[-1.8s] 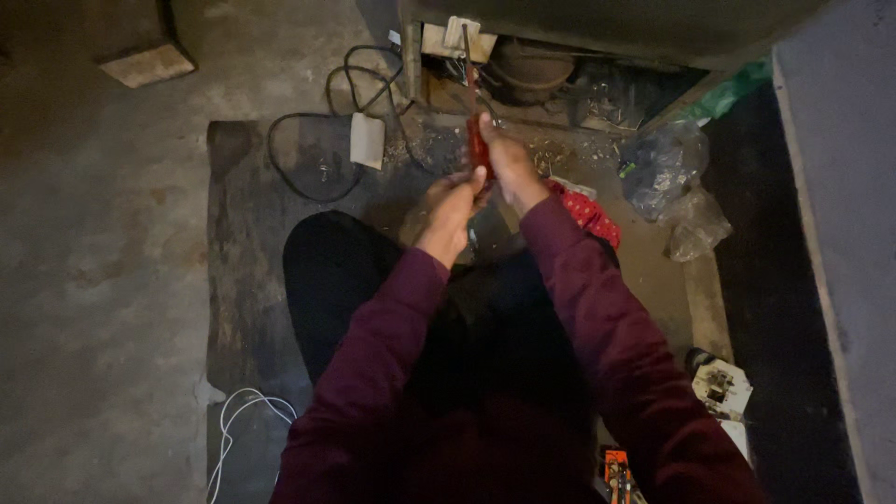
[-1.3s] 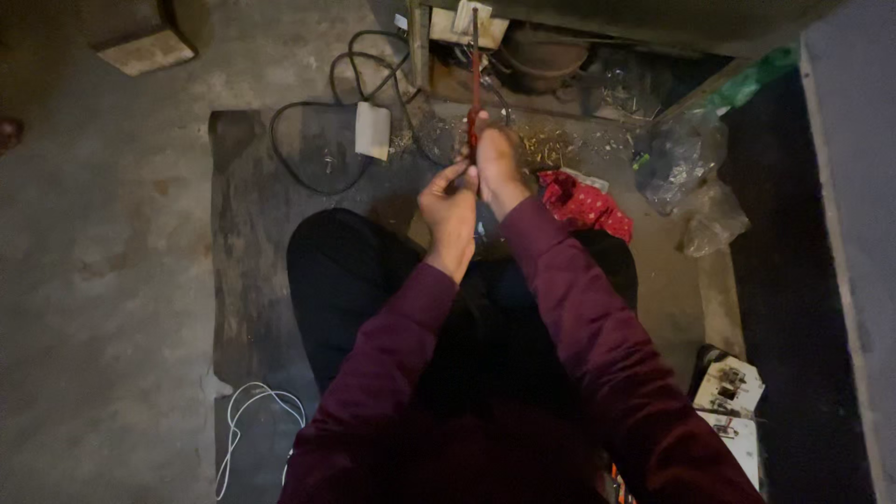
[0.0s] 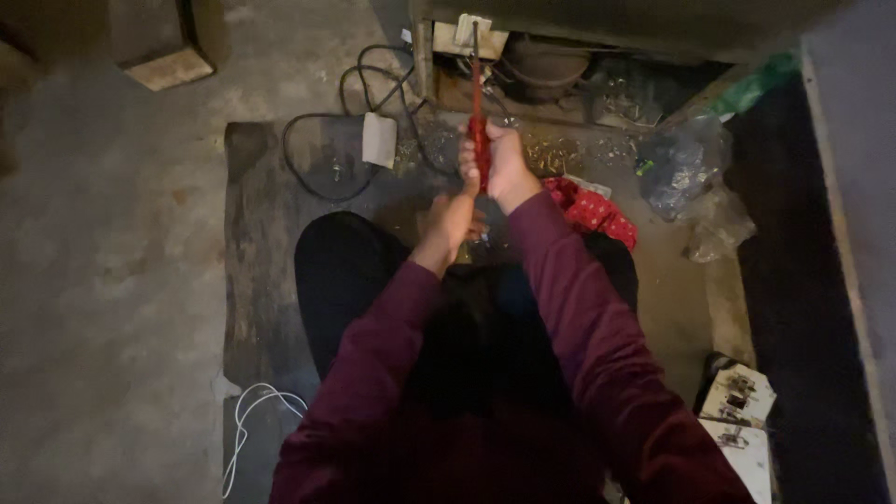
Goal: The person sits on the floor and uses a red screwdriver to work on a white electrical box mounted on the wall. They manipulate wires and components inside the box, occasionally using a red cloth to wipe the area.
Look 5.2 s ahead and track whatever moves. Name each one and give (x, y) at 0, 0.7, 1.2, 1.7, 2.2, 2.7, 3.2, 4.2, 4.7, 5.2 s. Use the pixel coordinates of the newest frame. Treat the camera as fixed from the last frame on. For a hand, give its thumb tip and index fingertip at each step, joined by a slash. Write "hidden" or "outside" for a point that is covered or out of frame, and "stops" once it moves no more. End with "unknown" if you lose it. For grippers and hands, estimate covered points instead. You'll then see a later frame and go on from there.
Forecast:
left hand: (475, 171)/(476, 201) (470, 167)/(467, 177) (473, 171)/(478, 186) (464, 183)/(459, 180) (468, 177)/(455, 178) (468, 184)/(469, 198) (466, 179)/(455, 184) (454, 200)/(456, 192) (472, 191)/(464, 183) (470, 184)/(478, 194)
right hand: (486, 115)/(464, 125) (482, 111)/(466, 126) (489, 117)/(471, 137) (479, 120)/(477, 145) (482, 130)/(460, 129) (471, 120)/(464, 146) (477, 108)/(456, 125) (470, 115)/(458, 147) (489, 108)/(462, 128) (481, 113)/(469, 149)

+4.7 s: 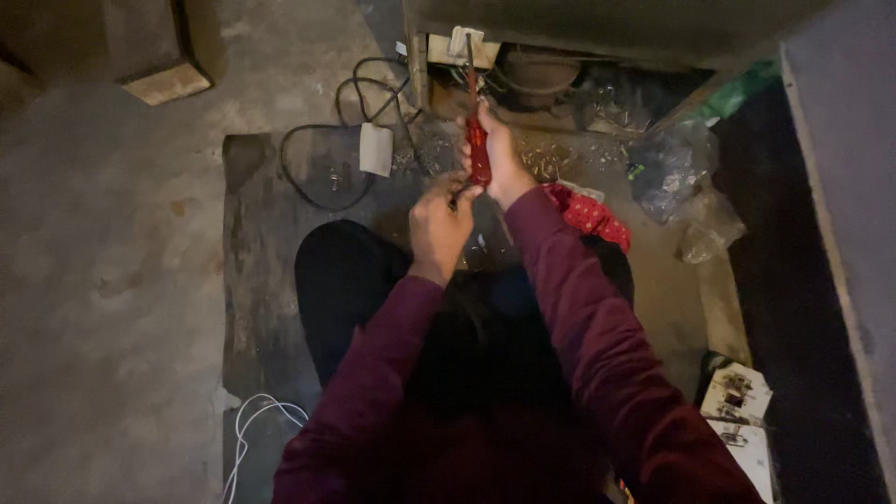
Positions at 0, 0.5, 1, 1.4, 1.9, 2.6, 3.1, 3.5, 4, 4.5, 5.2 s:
red screwdriver: (475, 120) (476, 111) (478, 119) (507, 152) (506, 248) (528, 229) (524, 228) (523, 227) (503, 205) (507, 207) (510, 207)
small metal screw: hidden hidden hidden hidden hidden hidden hidden (485, 229) (468, 196) (474, 198) (492, 217)
left hand: (471, 187)/(463, 179) (470, 180)/(478, 190) (484, 189)/(478, 194) (507, 216)/(494, 212) (503, 265)/(490, 260) (466, 251)/(465, 245) (493, 246)/(494, 242) (485, 238)/(484, 230) (466, 195)/(470, 194) (470, 201)/(472, 194) (490, 224)/(492, 210)
right hand: (487, 104)/(461, 125) (480, 109)/(469, 146) (491, 116)/(471, 137) (520, 153)/(501, 164) (514, 241)/(503, 250) (531, 226)/(525, 233) (523, 225)/(518, 229) (521, 229)/(515, 229) (503, 212)/(499, 206) (505, 215)/(503, 212) (498, 216)/(500, 221)

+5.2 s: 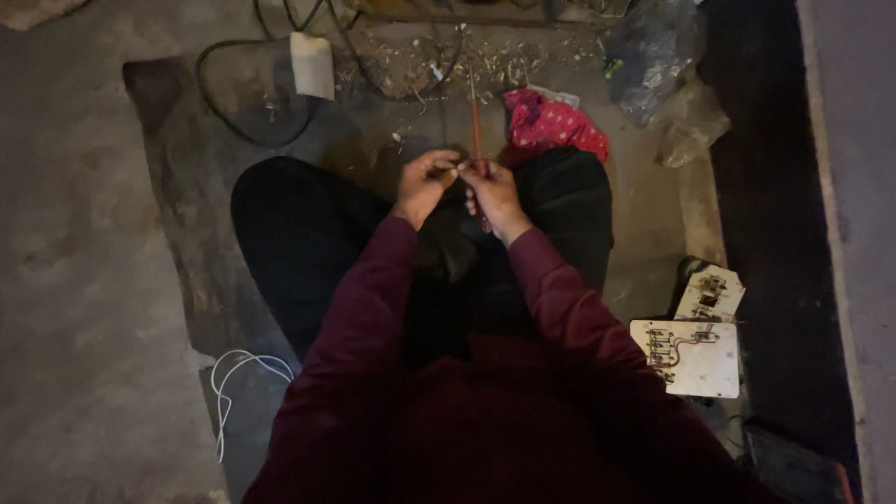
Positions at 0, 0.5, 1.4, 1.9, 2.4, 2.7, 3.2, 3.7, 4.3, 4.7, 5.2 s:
red screwdriver: (477, 154) (474, 156) (471, 163) (468, 168) (472, 157) (489, 156) (483, 155) (466, 160) (439, 167) (428, 164) (423, 161)
small metal screw: (456, 167) (457, 166) (450, 176) (436, 165) (436, 167) (437, 170) (438, 166) (435, 171) hidden hidden hidden
left hand: (455, 173)/(457, 156) (452, 168)/(453, 159) (448, 168)/(454, 172) (433, 159)/(439, 163) (433, 163)/(433, 161) (430, 170)/(431, 162) (436, 169)/(435, 161) (433, 168)/(434, 163) (425, 159)/(428, 162) (434, 187)/(432, 180) (433, 189)/(422, 163)
right hand: (463, 168)/(466, 172) (460, 171)/(460, 174) (454, 180)/(456, 183) (454, 180)/(457, 185) (465, 174)/(469, 160) (477, 163)/(474, 168) (477, 162)/(475, 170) (470, 167)/(461, 179) (449, 176)/(439, 191) (470, 144)/(484, 134) (453, 142)/(467, 114)

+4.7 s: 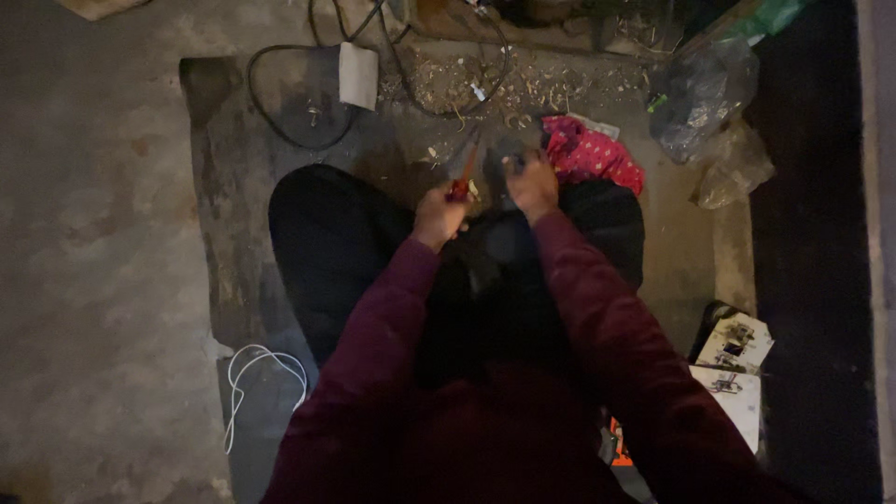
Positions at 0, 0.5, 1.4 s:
red screwdriver: (463, 178) (460, 175) (433, 139)
left hand: (467, 201)/(465, 194) (466, 203)/(457, 176) (440, 165)/(427, 140)
right hand: (506, 160)/(521, 151) (488, 157)/(505, 130) (506, 155)/(508, 153)

